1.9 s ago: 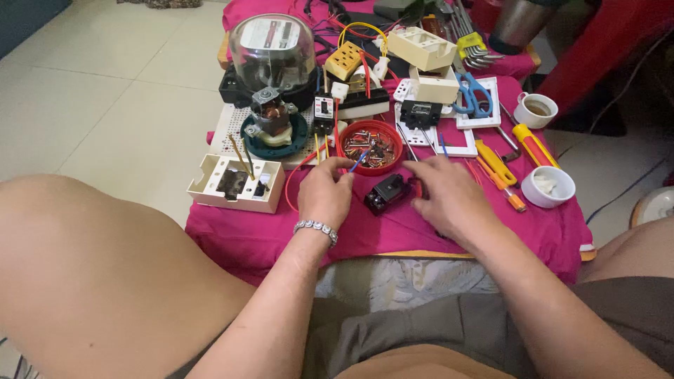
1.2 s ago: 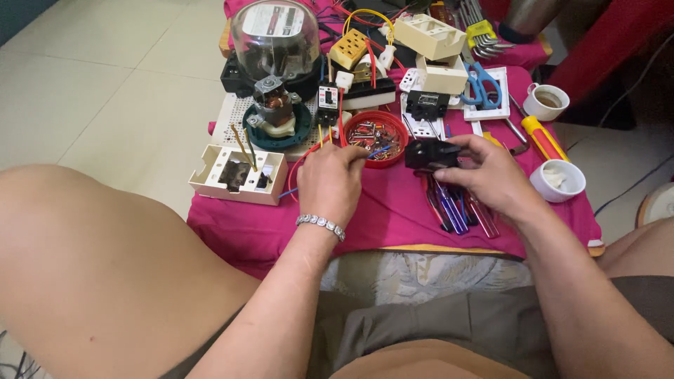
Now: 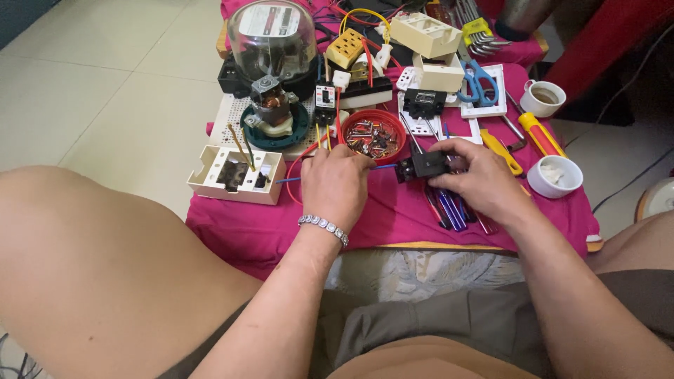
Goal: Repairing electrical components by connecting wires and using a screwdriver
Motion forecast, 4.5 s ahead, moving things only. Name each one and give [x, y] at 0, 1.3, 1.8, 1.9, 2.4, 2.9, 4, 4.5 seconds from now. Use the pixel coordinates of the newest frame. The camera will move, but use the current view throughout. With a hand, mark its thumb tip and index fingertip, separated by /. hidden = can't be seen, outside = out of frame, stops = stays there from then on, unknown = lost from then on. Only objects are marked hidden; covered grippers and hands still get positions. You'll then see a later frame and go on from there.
small black electrical switch block: [423, 165] [410, 161] [403, 170] [402, 169] [400, 170] [407, 176] [389, 172] [388, 170]
stiff blue wire: [377, 166] [325, 167] [312, 166] [312, 167] [308, 160] [315, 160] [362, 93] [377, 81]
long blue-handled screwdriver: [443, 197] [443, 197] [443, 197] [443, 197] [443, 197] [443, 197] [443, 197] [474, 175]
left hand: [366, 167]/[372, 168] [370, 155]/[366, 148] [363, 158]/[374, 157] [364, 159]/[372, 153] [363, 162]/[372, 154] [373, 170]/[380, 159] [384, 154]/[388, 149] [380, 147]/[386, 147]
right hand: [437, 191]/[436, 149] [418, 187]/[426, 150] [413, 194]/[413, 156] [412, 199]/[410, 162] [414, 196]/[411, 160] [419, 199]/[414, 166] [442, 195]/[452, 201] [467, 194]/[462, 183]

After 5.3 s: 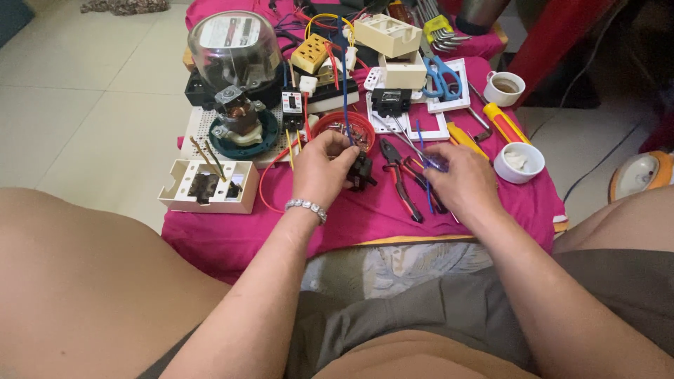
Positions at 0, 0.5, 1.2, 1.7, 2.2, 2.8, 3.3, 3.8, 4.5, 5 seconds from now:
stiff blue wire: [345, 95] [325, 90] [344, 96] [335, 82] [337, 93] [348, 92] [342, 81] [345, 84] [352, 83] [358, 84]
long red-handled screwdriver: [416, 169] [416, 169] [416, 169] [416, 169] [418, 165] [424, 166] [443, 195] [451, 184] [434, 186] [436, 189]
long blue-handled screwdriver: [422, 156] [407, 178] stops
right hand: [428, 176]/[426, 154] [453, 174]/[455, 172] [428, 172]/[439, 175] [456, 168]/[459, 163] [437, 182]/[441, 184] [446, 181]/[444, 182] [448, 230]/[441, 212] [450, 225]/[442, 210] [453, 216]/[441, 213] [452, 218]/[448, 219]

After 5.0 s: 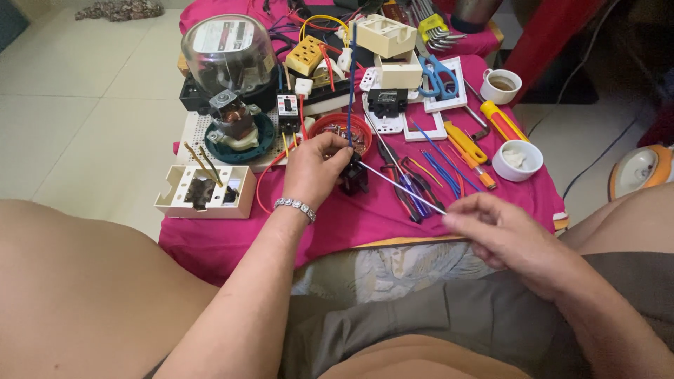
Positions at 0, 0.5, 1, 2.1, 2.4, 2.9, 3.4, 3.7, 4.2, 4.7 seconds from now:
stiff blue wire: [352, 86] [357, 88] [362, 89] [362, 94] [369, 97] [371, 99] [370, 96] [367, 94] [369, 94] [372, 101]
long red-handled screwdriver: [427, 203] [431, 204] [429, 203] [425, 207] [427, 222] [421, 224] stops
right hand: [451, 220]/[447, 220] [455, 222]/[455, 219] [458, 218]/[450, 218] [445, 226]/[439, 217] [455, 227]/[429, 226] [436, 247]/[424, 224] [436, 256]/[421, 242] [436, 249]/[427, 231] [446, 238]/[421, 239] [447, 239]/[424, 237]

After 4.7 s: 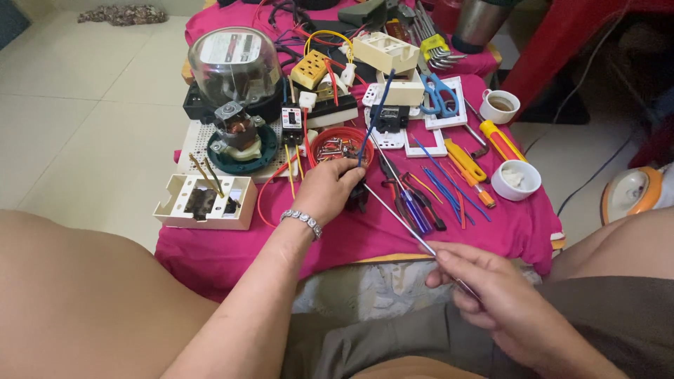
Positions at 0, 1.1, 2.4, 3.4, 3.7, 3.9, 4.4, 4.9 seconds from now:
stiff blue wire: [375, 118] [372, 124] [372, 130] [364, 137] [361, 134] [362, 133] [363, 119] [369, 109]
long red-handled screwdriver: [427, 246] [423, 248] [424, 251] [420, 250] [421, 249] [420, 247] [451, 239] [421, 184]
right hand: [448, 257]/[424, 253] [433, 272]/[429, 253] [444, 258]/[418, 243] [441, 256]/[414, 241] [443, 253]/[417, 241] [444, 252]/[419, 243] [457, 233]/[432, 234] [423, 200]/[421, 183]

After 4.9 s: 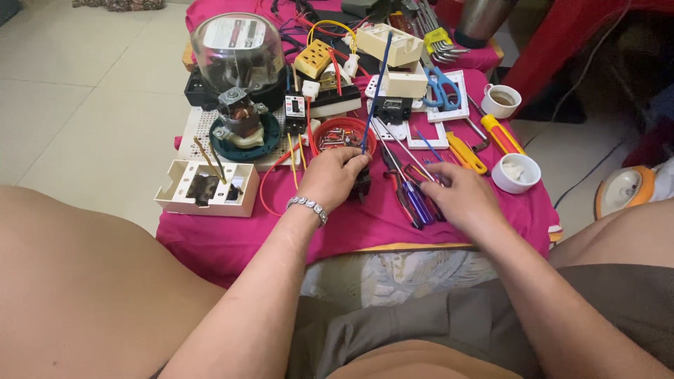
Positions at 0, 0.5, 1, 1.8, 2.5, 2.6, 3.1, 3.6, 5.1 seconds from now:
small black electrical switch block: [361, 183] [358, 179] [362, 175] [359, 175] [356, 176] [356, 176] [358, 174] [354, 173] [363, 169]
stiff blue wire: [376, 95] [361, 94] [370, 99] [372, 95] [372, 95] [372, 95] [373, 95] [353, 122] [369, 86]
stiff blue wire: [430, 146] [430, 146] [441, 153] [476, 160] [269, 77] [295, 105] [327, 129] [333, 119] [348, 114]
long red-handled screwdriver: [425, 172] [418, 174] [418, 174] [418, 174] [418, 174] [418, 174] [421, 175] [433, 174] [422, 233]
left hand: [364, 160]/[366, 156] [358, 157]/[359, 153] [350, 157]/[359, 150] [392, 181]/[393, 152] [313, 142]/[310, 132] [313, 153]/[314, 144] [350, 167]/[341, 161] [344, 164]/[342, 160] [346, 161]/[351, 156]
right hand: [426, 189]/[425, 172] [450, 171]/[450, 168] [451, 174]/[454, 172] [459, 139]/[439, 153] [421, 190]/[422, 184] [422, 194]/[422, 189] [433, 191]/[433, 183] [445, 183]/[440, 169] [446, 249]/[423, 237]

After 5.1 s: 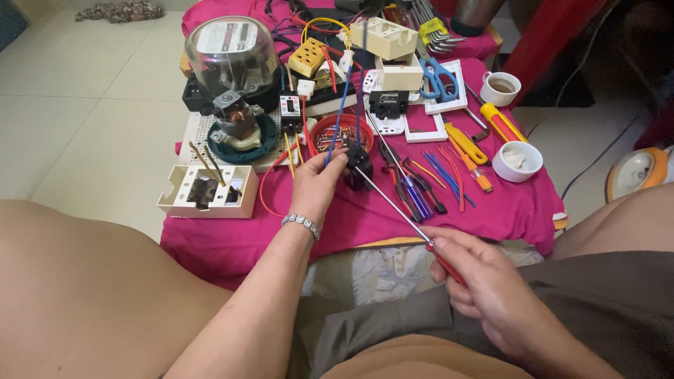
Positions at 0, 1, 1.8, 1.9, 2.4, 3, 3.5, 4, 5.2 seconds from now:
stiff blue wire: [360, 84] [378, 96] [386, 101] [380, 96] stops
stiff blue wire: [340, 114] [347, 119] [349, 120] [350, 121] [348, 119] [349, 119] [350, 119] [350, 119] [357, 112]
long red-handled screwdriver: [417, 228] [414, 241] [408, 240] [406, 244] [407, 239] [410, 234] [405, 223] [411, 237] [414, 232]
left hand: [341, 160]/[346, 155] [343, 163]/[348, 156] [343, 162]/[350, 156] [344, 163]/[350, 157] [348, 162]/[350, 157] [349, 164]/[351, 158] [347, 161]/[350, 157] [346, 163]/[350, 158] [344, 155]/[352, 167]
right hand: [443, 244]/[420, 233] [432, 246]/[407, 247] [415, 239]/[400, 252] [407, 244]/[402, 253] [400, 239]/[397, 236] [400, 230]/[399, 231] [399, 231]/[406, 227] [402, 222]/[397, 221] [400, 214]/[399, 217]

